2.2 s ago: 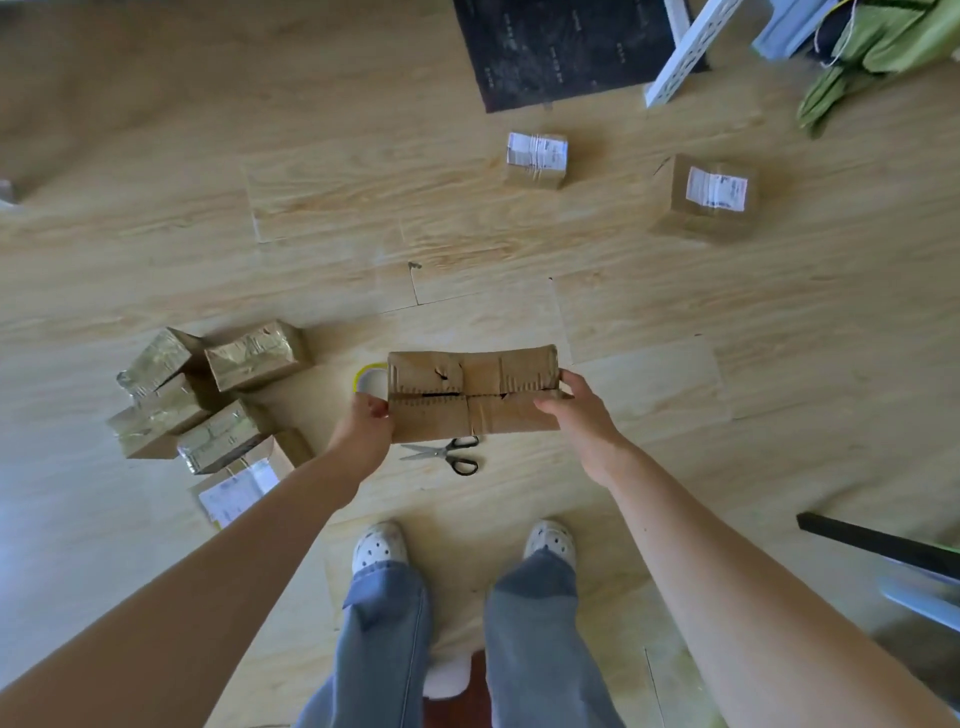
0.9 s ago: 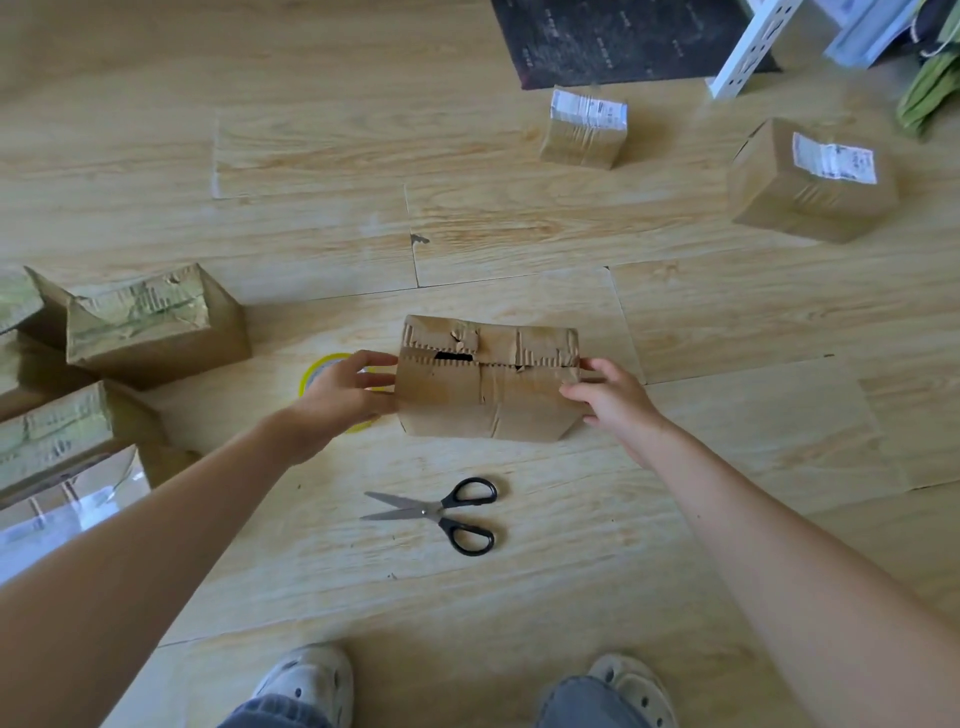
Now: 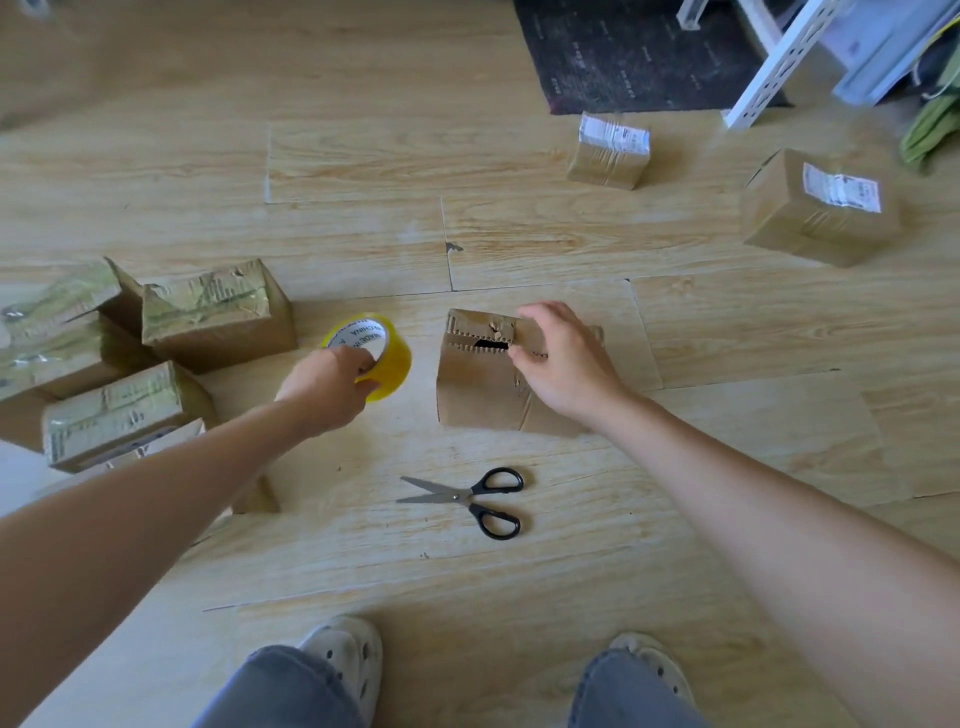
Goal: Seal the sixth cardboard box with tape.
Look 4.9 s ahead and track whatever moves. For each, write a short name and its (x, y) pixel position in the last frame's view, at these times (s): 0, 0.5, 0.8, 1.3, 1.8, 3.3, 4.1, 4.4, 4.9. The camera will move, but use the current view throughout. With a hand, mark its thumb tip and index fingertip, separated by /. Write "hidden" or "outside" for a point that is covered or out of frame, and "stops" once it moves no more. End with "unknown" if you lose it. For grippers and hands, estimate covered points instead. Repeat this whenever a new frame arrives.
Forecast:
brown cardboard box with torn flaps: (513, 371) (539, 363) stops
yellow roll of packing tape: (367, 357) (403, 338) (437, 343) (421, 338) (414, 359) (396, 357) (385, 366) stops
left hand: (375, 374)/(369, 372) (404, 378)/(400, 383) (437, 396)/(433, 385) (437, 387)/(392, 334) (429, 410)/(406, 315) (412, 407)/(375, 318) (401, 417)/(378, 325) (397, 404)/(364, 313) (389, 390)/(354, 319)
right hand: (511, 343)/(515, 306) (424, 311)/(448, 280) (450, 298)/(459, 304) (436, 316)/(422, 319) (420, 346)/(406, 343) (413, 351)/(391, 342) (411, 356)/(417, 352) (401, 346)/(384, 341) (403, 371)/(389, 344)

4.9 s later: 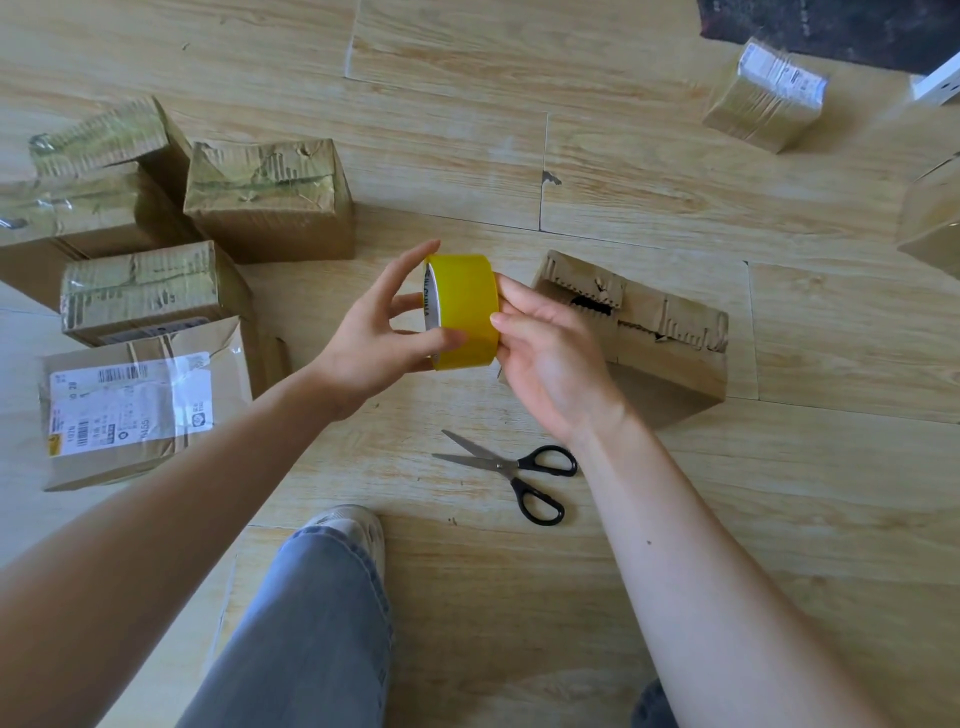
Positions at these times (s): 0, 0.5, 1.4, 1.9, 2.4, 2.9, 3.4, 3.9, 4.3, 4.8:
yellow roll of packing tape: (461, 311) (462, 286) (455, 288) (456, 296) (449, 294) (450, 296) (444, 297) (449, 300) (464, 291) (468, 283)
left hand: (470, 337)/(444, 238) (486, 352)/(448, 230) (480, 345)/(436, 233) (479, 352)/(436, 241) (477, 335)/(426, 239) (482, 338)/(429, 245) (472, 348)/(419, 251) (465, 339)/(427, 242) (488, 348)/(450, 233) (493, 341)/(462, 236)
right hand: (489, 317)/(474, 280) (491, 278)/(484, 285) (500, 313)/(479, 289) (498, 338)/(479, 301) (496, 304)/(492, 293) (498, 314)/(488, 295) (490, 318)/(487, 299) (485, 306)/(475, 284) (489, 302)/(469, 294) (452, 308)/(466, 293)

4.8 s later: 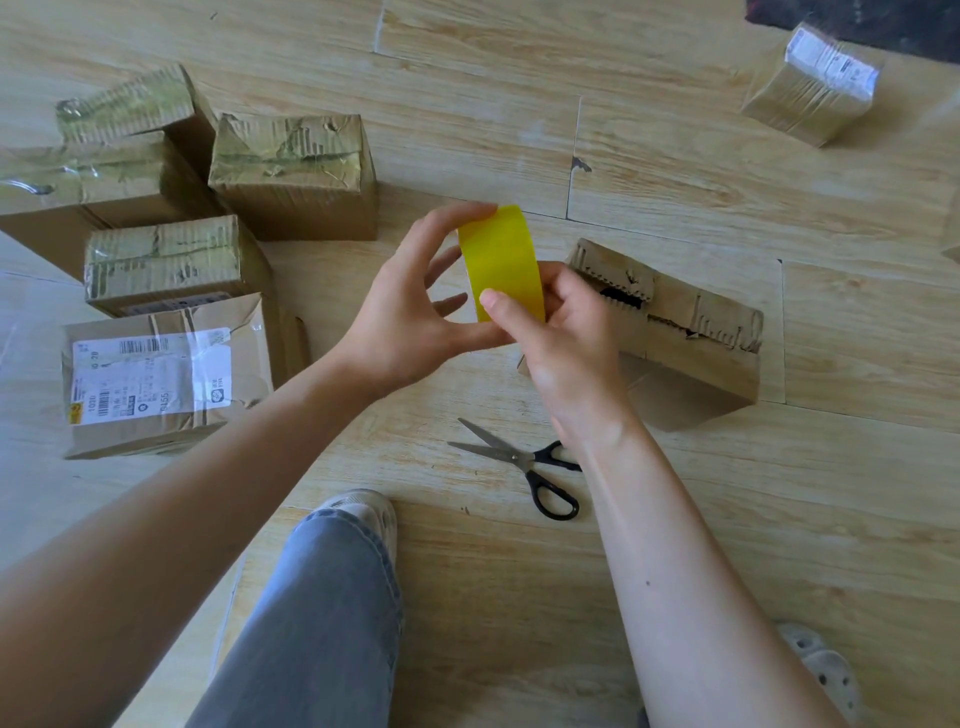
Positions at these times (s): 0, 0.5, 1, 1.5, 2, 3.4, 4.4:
yellow roll of packing tape: (499, 267) (499, 289) (486, 300) (490, 298) (506, 281) (524, 286) (512, 298)
left hand: (522, 329)/(495, 218) (516, 339)/(487, 208) (480, 258)/(481, 226) (469, 284)/(490, 257) (471, 283)/(478, 231) (532, 371)/(527, 211) (515, 364)/(510, 210)
right hand: (481, 293)/(496, 278) (498, 294)/(482, 277) (496, 311)/(480, 269) (497, 311)/(489, 289) (507, 299)/(506, 290) (512, 304)/(508, 281) (505, 324)/(523, 310)

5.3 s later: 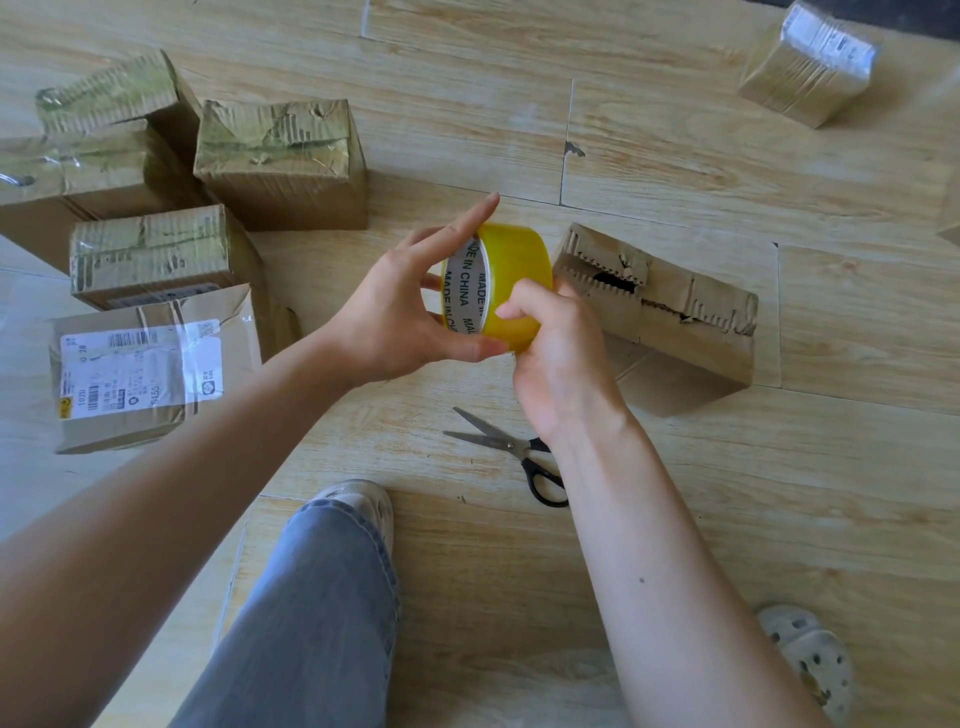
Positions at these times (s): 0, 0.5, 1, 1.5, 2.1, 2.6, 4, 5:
yellow roll of packing tape: (497, 287) (494, 284) (492, 289) (495, 289) (478, 270) (477, 261) (487, 227) (483, 255)
left hand: (502, 347)/(492, 193) (496, 344)/(490, 189) (498, 355)/(482, 190) (494, 360)/(491, 219) (482, 346)/(481, 211) (471, 336)/(471, 191) (517, 311)/(461, 173) (511, 322)/(455, 212)
right hand: (491, 312)/(496, 283) (489, 340)/(484, 290) (483, 300)/(473, 277) (491, 326)/(478, 288) (502, 311)/(481, 249) (502, 289)/(490, 253) (509, 233)/(482, 251) (502, 268)/(469, 249)

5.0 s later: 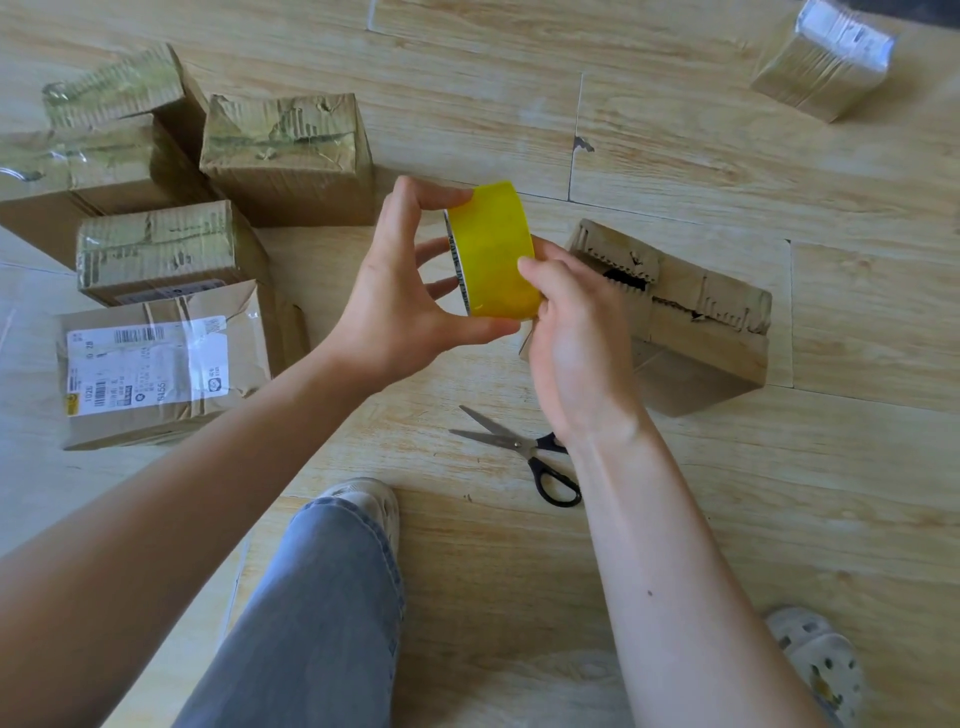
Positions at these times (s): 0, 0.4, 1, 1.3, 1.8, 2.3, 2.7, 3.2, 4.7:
yellow roll of packing tape: (494, 251) (489, 263) (478, 263) (480, 270) (475, 279) (457, 292) (463, 289) (480, 290) (467, 303)
left hand: (521, 319)/(465, 207) (517, 331)/(466, 220) (502, 319)/(469, 195) (511, 334)/(482, 197) (501, 321)/(466, 184) (488, 310)/(446, 206) (496, 311)/(455, 202) (511, 309)/(444, 209) (493, 288)/(426, 304)
right hand: (513, 264)/(479, 245) (505, 305)/(483, 258) (537, 280)/(536, 242) (554, 281)/(546, 292) (528, 275)/(530, 284) (475, 259)/(498, 239) (515, 265)/(509, 275) (512, 259)/(520, 265) (685, 254)/(705, 259)

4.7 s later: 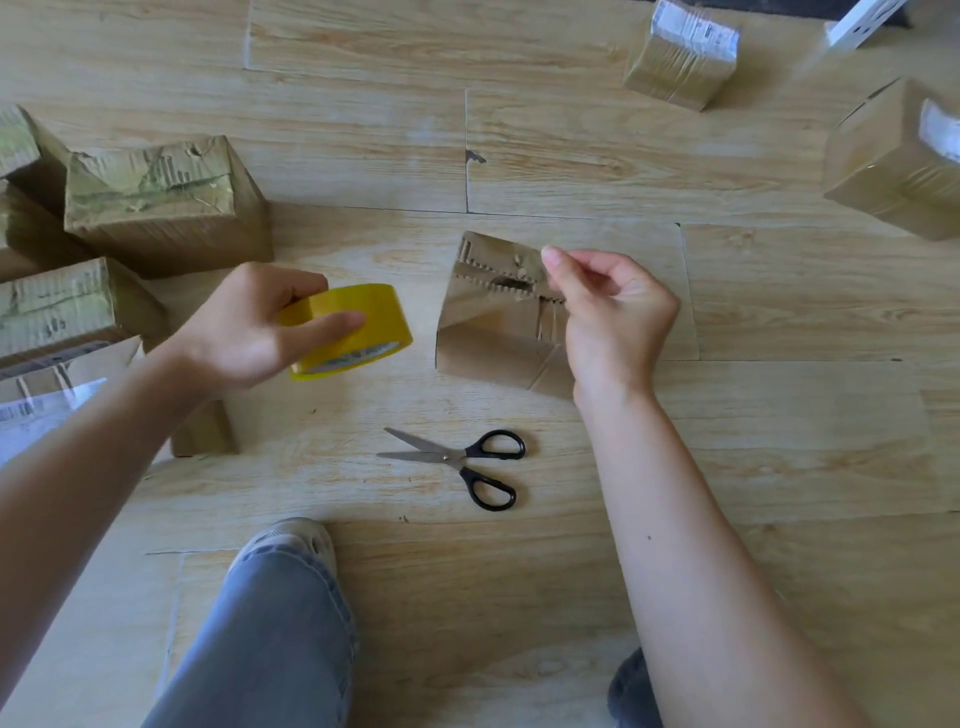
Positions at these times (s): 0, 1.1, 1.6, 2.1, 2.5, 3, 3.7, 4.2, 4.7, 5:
brown cardboard box with torn flaps: (537, 317) (537, 317) (537, 317) (537, 317) (537, 317) (543, 326) (557, 323) (558, 326) (551, 324) (545, 324)
yellow roll of packing tape: (345, 330) (370, 246) (360, 255) (351, 263) (357, 283) (369, 306) (377, 337) (381, 344) (380, 360) (371, 358)
left hand: (363, 313)/(307, 337) (449, 227)/(374, 247) unknown
right hand: (546, 255)/(561, 258) (692, 298)/(699, 304) (689, 300)/(698, 308) (670, 319)/(680, 325) (658, 332)/(662, 338) (640, 332)/(651, 335) (462, 349)/(493, 283) (584, 324)/(644, 282) (456, 347)/(502, 269) (459, 343)/(501, 270)

